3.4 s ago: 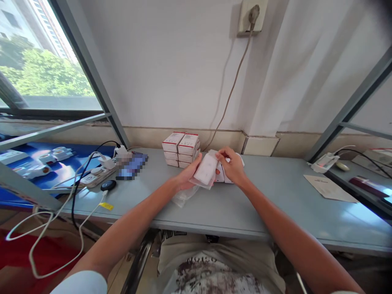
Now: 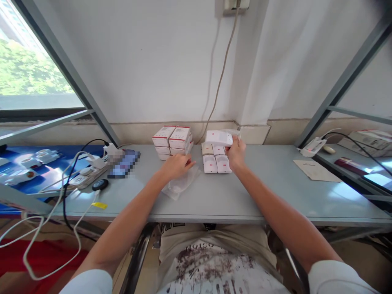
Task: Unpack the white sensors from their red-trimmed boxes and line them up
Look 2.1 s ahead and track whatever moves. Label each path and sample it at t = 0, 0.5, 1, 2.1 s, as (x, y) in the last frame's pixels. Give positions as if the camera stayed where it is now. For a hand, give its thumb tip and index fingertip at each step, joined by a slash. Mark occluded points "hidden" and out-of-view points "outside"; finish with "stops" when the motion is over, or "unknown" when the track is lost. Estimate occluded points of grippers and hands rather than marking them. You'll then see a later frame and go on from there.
white sensor in clear plastic sleeve: (219, 138) (219, 140) (220, 138) (224, 145)
red-trimmed white box: (179, 136) (182, 136) (186, 132) (192, 144)
left hand: (195, 161)/(188, 166) (189, 146)/(179, 130) (188, 148)/(187, 136) (183, 154)/(183, 143)

